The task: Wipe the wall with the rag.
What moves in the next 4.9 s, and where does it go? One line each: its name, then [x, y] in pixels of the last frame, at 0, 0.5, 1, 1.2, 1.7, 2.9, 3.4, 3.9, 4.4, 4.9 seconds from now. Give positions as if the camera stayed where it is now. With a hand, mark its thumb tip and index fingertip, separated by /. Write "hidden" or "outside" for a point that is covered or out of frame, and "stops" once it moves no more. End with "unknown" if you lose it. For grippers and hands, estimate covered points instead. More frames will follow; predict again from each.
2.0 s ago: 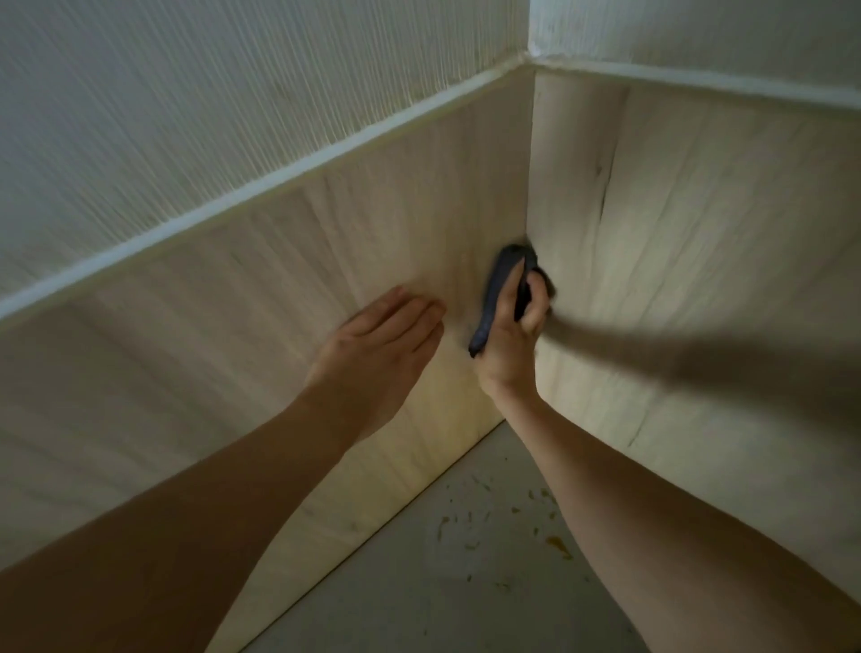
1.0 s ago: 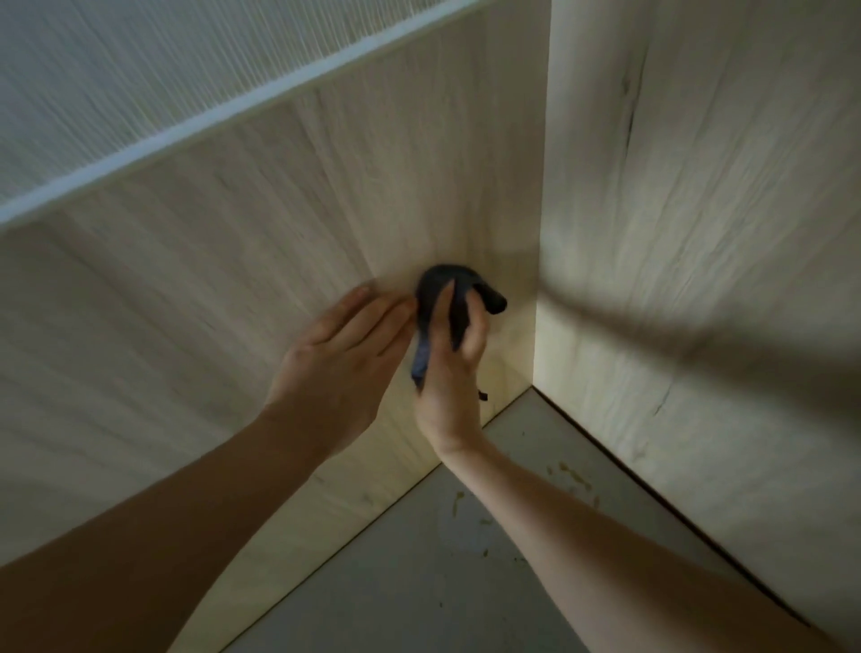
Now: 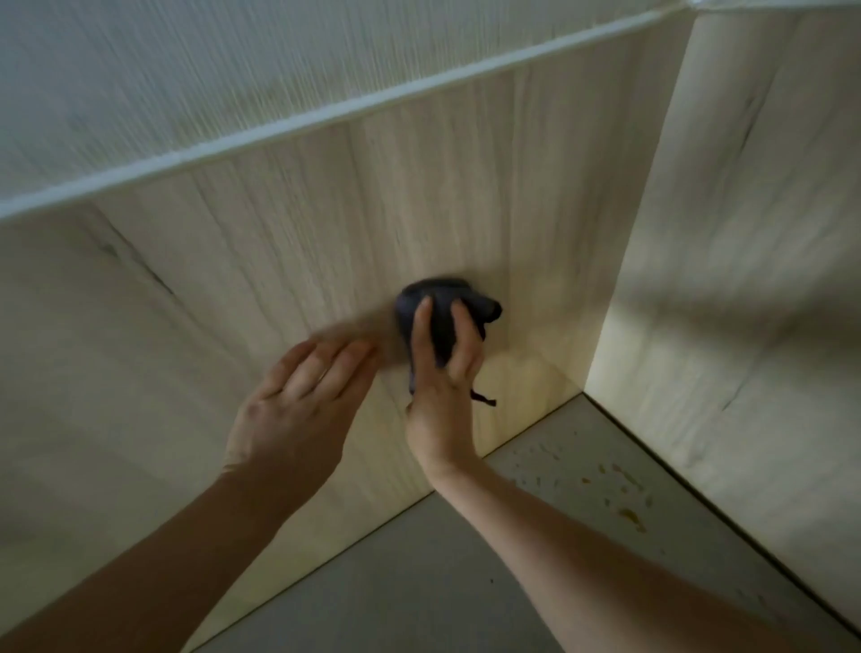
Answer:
dark blue rag: [441, 319] [418, 334] [372, 356] [283, 414] [249, 448] [551, 316] [587, 333] [583, 349] [574, 368] [563, 397]
left hand: [330, 388]/[362, 343] [231, 464]/[273, 396] [140, 527]/[186, 443] [129, 542]/[171, 464] [117, 596]/[144, 511] [435, 411]/[459, 370] [511, 395]/[519, 370] [534, 376]/[532, 365] [533, 397]/[528, 392] [479, 493]/[493, 465]
right hand: [417, 374]/[429, 298] [397, 389]/[397, 310] [363, 404]/[368, 331] [304, 464]/[246, 403] [264, 492]/[207, 444] [523, 340]/[567, 290] [573, 344]/[586, 306] [563, 370]/[594, 333] [561, 383]/[592, 353] [554, 400]/[575, 387]

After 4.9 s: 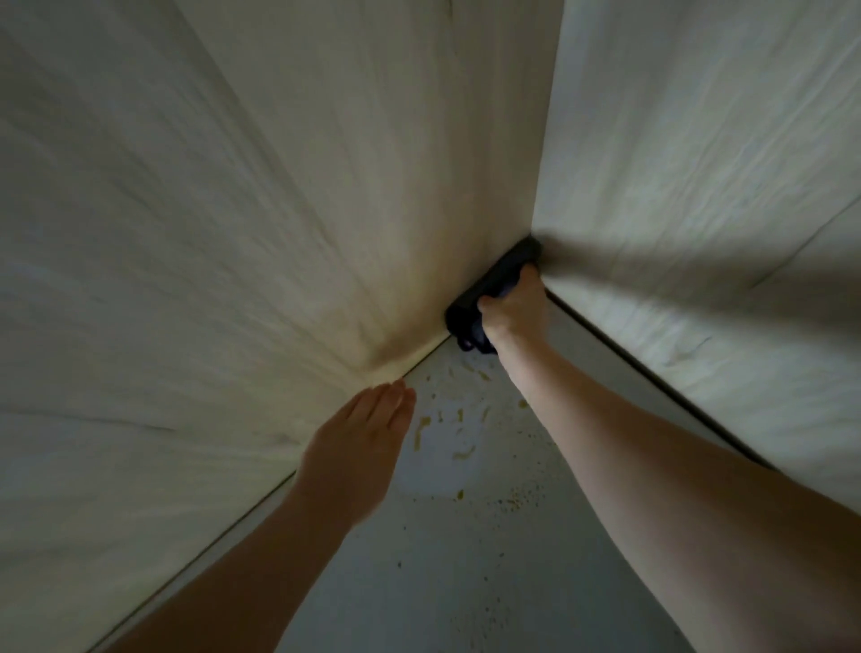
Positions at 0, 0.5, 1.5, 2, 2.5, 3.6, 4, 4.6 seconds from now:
dark blue rag: [492, 285] [478, 296] [472, 256] [433, 244] [434, 261] hidden hidden [421, 324]
left hand: [372, 452]/[393, 405] [396, 446]/[401, 383] [401, 447]/[415, 386] [400, 437]/[410, 401] [399, 443]/[411, 399] [360, 466]/[367, 414] [363, 463]/[373, 412] [337, 462]/[359, 413]
right hand: [480, 293]/[510, 267] [472, 299]/[504, 269] [463, 278]/[498, 214] [409, 298]/[452, 201] [402, 310]/[449, 224] unknown

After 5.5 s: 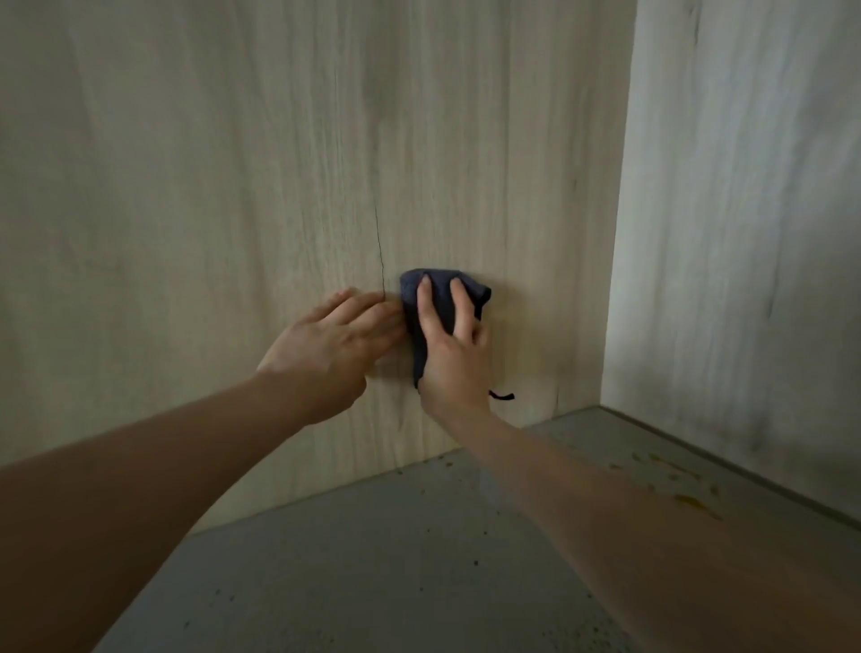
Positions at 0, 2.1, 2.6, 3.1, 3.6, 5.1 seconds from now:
dark blue rag: [440, 312] hidden hidden [479, 407] [421, 394] [427, 71]
left hand: [366, 354]/[418, 301] [341, 471]/[390, 434] [330, 509]/[375, 474] [325, 511]/[371, 473] [238, 487]/[289, 456] [217, 90]/outside

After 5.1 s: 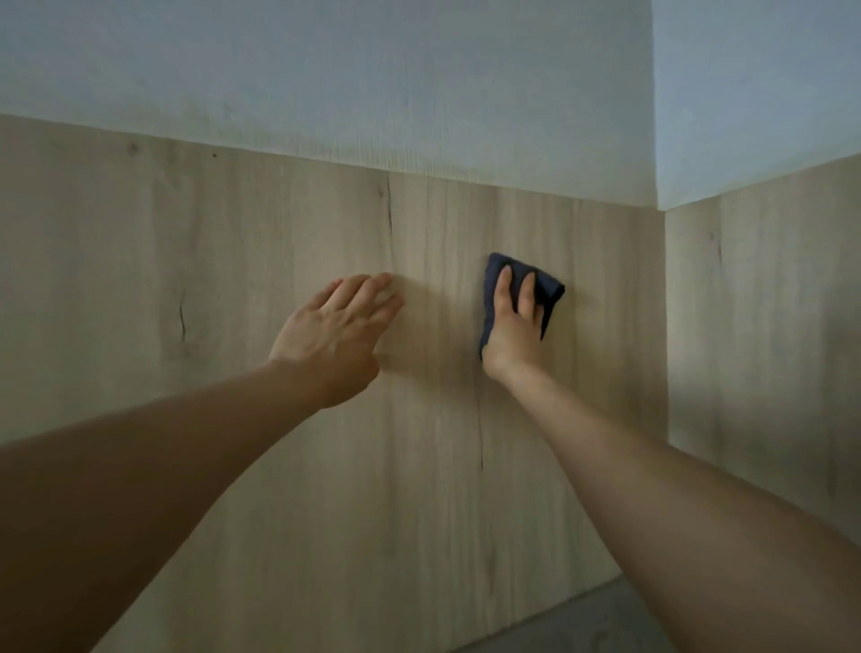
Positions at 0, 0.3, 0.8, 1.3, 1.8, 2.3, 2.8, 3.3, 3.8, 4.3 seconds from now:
dark blue rag: [517, 296] [445, 314] [422, 250] [391, 230] [304, 192] [312, 203] [387, 288] [400, 370] [437, 446] [437, 516]
left hand: [383, 337]/[408, 273] [367, 316]/[387, 247] [327, 269]/[347, 197] [312, 261]/[340, 191] [242, 187]/[262, 162] [337, 226]/[318, 157] [398, 328]/[421, 274] [405, 415]/[429, 371] [439, 487]/[469, 447] [442, 561]/[480, 521]
right hand: [491, 342]/[508, 265] [446, 352]/[439, 277] [435, 288]/[419, 214] [407, 274]/[377, 190] [318, 254]/[289, 159] [420, 301]/[403, 245] [466, 372]/[468, 316] [460, 441]/[471, 377] [486, 500]/[500, 439] [494, 540]/[513, 473]

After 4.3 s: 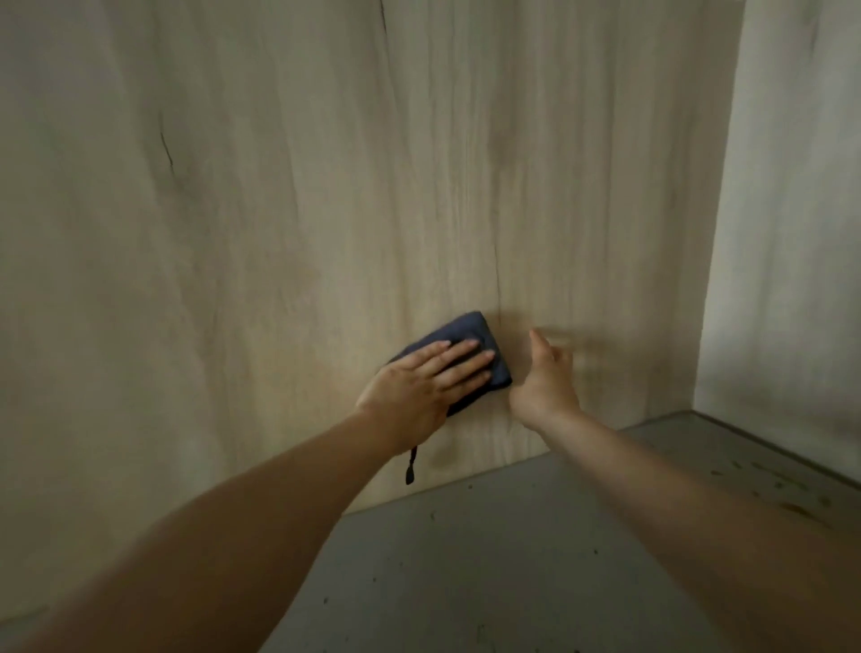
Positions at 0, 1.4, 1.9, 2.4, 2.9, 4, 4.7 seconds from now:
dark blue rag: [455, 359] [414, 459] [367, 299] [315, 64] outside [118, 131] [150, 213]
left hand: [461, 397]/[497, 363] [419, 488]/[457, 473] [374, 341]/[415, 300] [339, 116]/[362, 40] outside [157, 195]/[158, 117] [200, 255]/[174, 174]
right hand: [512, 383]/[534, 324] [520, 479]/[514, 465] [456, 355]/[447, 337] [379, 232]/[376, 177] [302, 194]/[284, 111] [359, 239]/[336, 150] [401, 327]/[385, 244]

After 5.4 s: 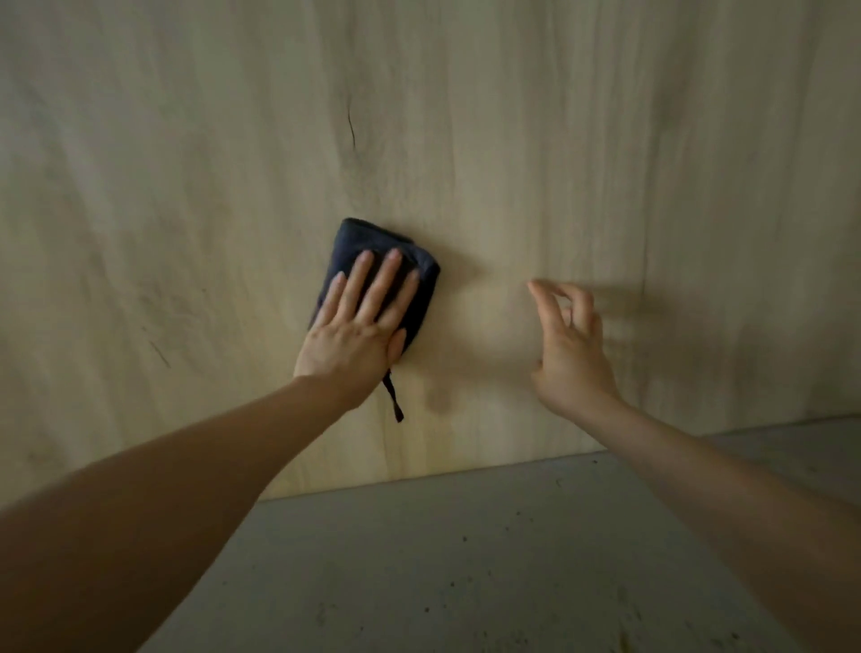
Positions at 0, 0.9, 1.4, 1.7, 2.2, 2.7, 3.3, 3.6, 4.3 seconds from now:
dark blue rag: [377, 285] [454, 382] [472, 422] [402, 440] [406, 444] [433, 434] [392, 172] [373, 38] outside
left hand: [399, 324]/[409, 268] [443, 418]/[483, 388] [472, 455]/[517, 443] [385, 461]/[418, 448] [391, 469]/[430, 454] [424, 458]/[471, 443] [393, 217]/[438, 175] [388, 87]/[415, 13] [175, 5]/outside
right hand: [551, 361]/[532, 279] [583, 465]/[571, 431] [547, 473]/[543, 458] [552, 473]/[550, 475] [545, 469]/[540, 453] [543, 476]/[535, 455] [484, 248]/[467, 220] [472, 190]/[453, 149] [365, 145]/[351, 73]

